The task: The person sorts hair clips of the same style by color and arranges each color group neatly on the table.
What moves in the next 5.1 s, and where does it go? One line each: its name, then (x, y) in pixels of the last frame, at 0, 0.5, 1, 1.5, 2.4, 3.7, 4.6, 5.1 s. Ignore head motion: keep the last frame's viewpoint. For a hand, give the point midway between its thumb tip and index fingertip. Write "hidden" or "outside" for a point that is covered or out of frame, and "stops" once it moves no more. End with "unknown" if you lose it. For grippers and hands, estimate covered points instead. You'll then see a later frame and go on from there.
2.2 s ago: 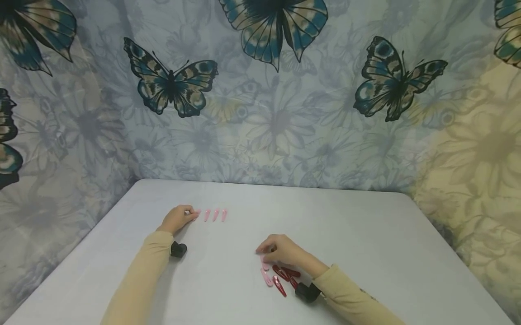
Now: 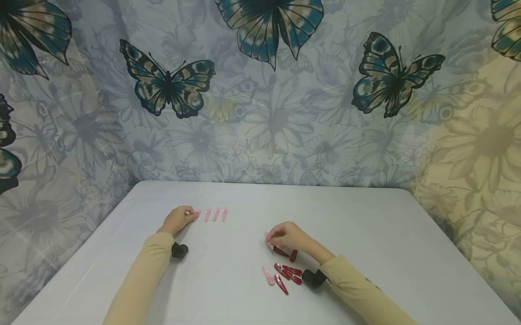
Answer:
pink hair clip: (269, 240) (265, 233) (248, 225) (242, 217) (235, 216) stops
right hand: (275, 242) (271, 235) (254, 225) (247, 217) (241, 216) (238, 218) (238, 216) (246, 204)

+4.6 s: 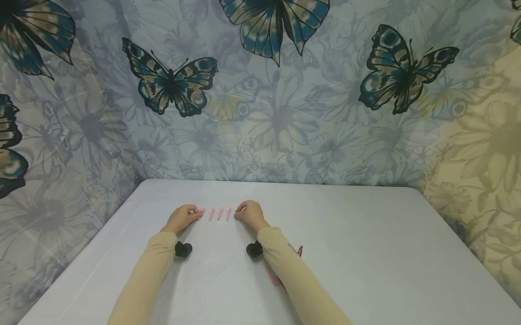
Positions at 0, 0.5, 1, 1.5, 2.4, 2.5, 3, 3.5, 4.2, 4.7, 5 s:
pink hair clip: (274, 278) (274, 278) (274, 278) (274, 278) (274, 278) (274, 278) (274, 280) (274, 280) (269, 281) (265, 277) (266, 270)
right hand: (242, 216) (250, 204) (250, 208) (259, 225) (274, 267) (273, 270) (274, 279) (276, 280) (277, 280) (275, 277) (275, 271)

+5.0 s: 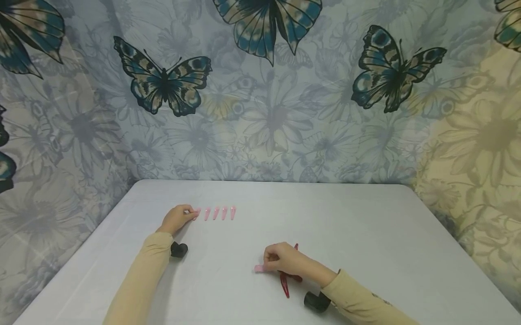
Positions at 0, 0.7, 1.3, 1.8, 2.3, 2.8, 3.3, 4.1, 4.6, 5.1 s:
pink hair clip: (262, 268) (262, 257) (260, 246) (257, 234) (251, 224) (248, 214) (245, 210) stops
right hand: (271, 268) (269, 262) (267, 250) (264, 237) (258, 227) (254, 215) (249, 212) stops

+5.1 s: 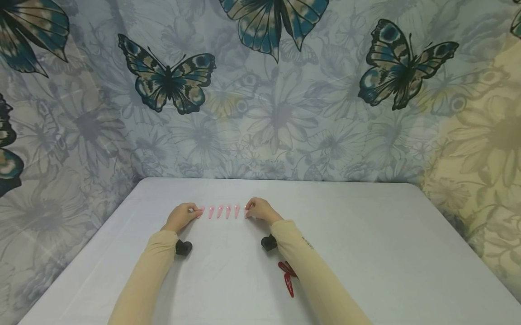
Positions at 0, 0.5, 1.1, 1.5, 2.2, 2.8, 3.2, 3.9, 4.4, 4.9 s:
left hand: (206, 215) (206, 215) (207, 212) (207, 211) (225, 205) (272, 229) (287, 241) (287, 247) stops
right hand: (253, 213) (259, 211) (286, 215) (297, 226) (306, 233) (307, 240) (306, 241) (305, 251) stops

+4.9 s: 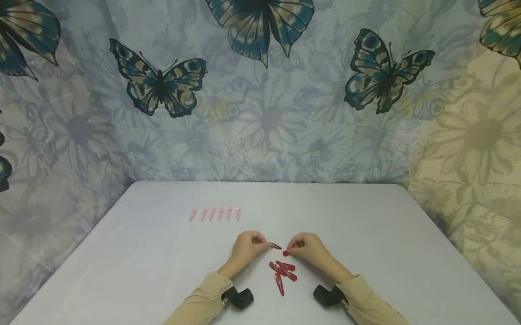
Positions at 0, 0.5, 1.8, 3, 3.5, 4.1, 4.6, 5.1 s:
red hair clip: (273, 246) (265, 249) (265, 256) (209, 243) (185, 238) stops
left hand: (275, 246) (274, 241) (276, 254) (219, 241) (195, 238) stops

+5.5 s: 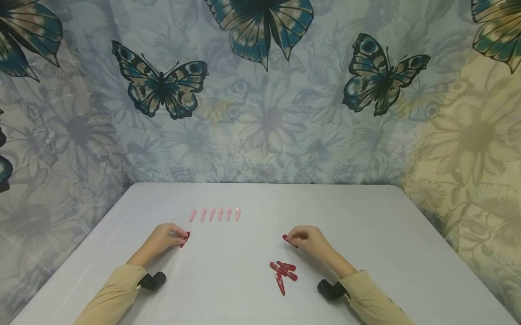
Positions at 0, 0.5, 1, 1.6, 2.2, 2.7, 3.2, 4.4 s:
red hair clip: (290, 241) (277, 232) (256, 231) (244, 232) (223, 232) (208, 233) (196, 235) (195, 237)
right hand: (296, 242) (281, 232) (262, 231) (250, 233) (228, 233) (213, 233) (203, 234) (201, 238)

